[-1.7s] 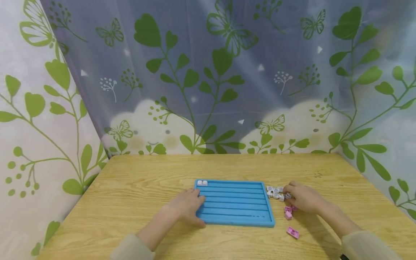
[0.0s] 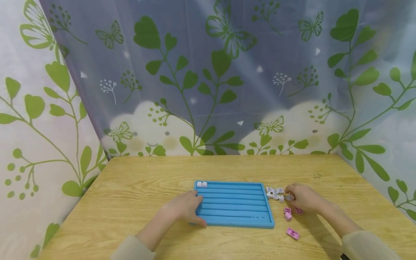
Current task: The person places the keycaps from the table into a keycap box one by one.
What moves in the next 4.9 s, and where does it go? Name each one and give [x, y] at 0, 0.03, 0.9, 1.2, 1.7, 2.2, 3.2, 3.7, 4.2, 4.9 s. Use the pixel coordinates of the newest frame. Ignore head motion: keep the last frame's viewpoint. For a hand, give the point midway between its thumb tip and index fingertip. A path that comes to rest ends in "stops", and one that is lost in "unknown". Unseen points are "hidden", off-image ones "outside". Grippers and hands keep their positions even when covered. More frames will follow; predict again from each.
white keycap: [289, 198] [289, 198] [288, 196] [289, 195] [288, 193] [282, 188] [274, 184] [263, 183] [244, 186] [234, 185]
right hand: [283, 195] [283, 195] [282, 195] [282, 194] [282, 190] [276, 186] [268, 182] [258, 181] [239, 183] [229, 184]

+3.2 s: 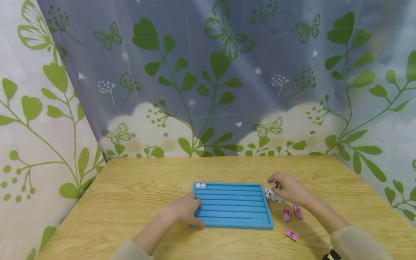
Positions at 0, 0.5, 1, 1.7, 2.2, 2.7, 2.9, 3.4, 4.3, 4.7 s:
white keycap: [273, 185] [262, 184] [243, 187] [233, 186] [224, 182] [219, 181] [216, 177] [209, 183] stops
right hand: [267, 183] [257, 182] [238, 184] [228, 185] [222, 181] [216, 180] [213, 176] [208, 180] stops

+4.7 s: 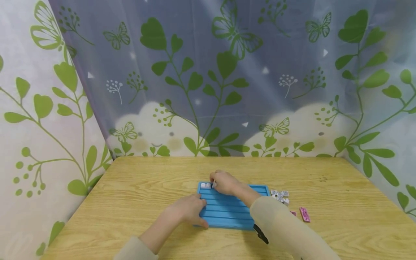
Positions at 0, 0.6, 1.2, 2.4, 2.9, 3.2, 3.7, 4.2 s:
right hand: [213, 182] [213, 182] [212, 182] [212, 182] [217, 175] [223, 168] [249, 167] [272, 181]

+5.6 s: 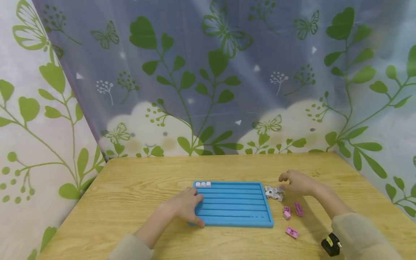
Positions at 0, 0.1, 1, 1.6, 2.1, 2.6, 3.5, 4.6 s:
white keycap: [280, 190] [280, 190] [280, 188] [282, 183] [281, 183] [277, 180] [262, 179] [239, 181]
right hand: [275, 183] [275, 183] [273, 187] [276, 182] [274, 180] [268, 178] [257, 177] [235, 179]

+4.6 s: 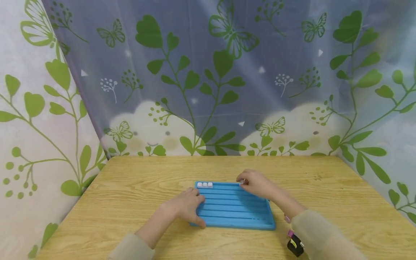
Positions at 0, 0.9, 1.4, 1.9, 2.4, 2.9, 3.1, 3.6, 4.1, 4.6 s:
white keycap: [242, 182] [221, 180] [216, 183] stops
right hand: [238, 180] [219, 180] [215, 182] stops

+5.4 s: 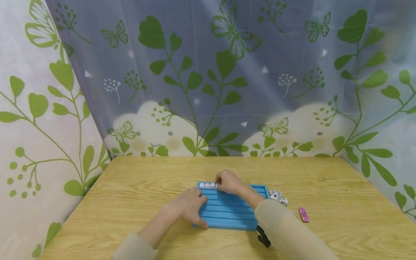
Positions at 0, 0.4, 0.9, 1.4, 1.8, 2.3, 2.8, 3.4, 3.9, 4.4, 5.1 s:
white keycap: [272, 192] [272, 192] [272, 192] [272, 192] [272, 192] [272, 192] [276, 185] [272, 181] [264, 180] [259, 178] [252, 180]
right hand: [216, 183] [223, 179] [249, 175] [268, 185] [268, 189] [268, 189] [270, 184] [265, 179] [257, 178] [253, 174] [247, 177]

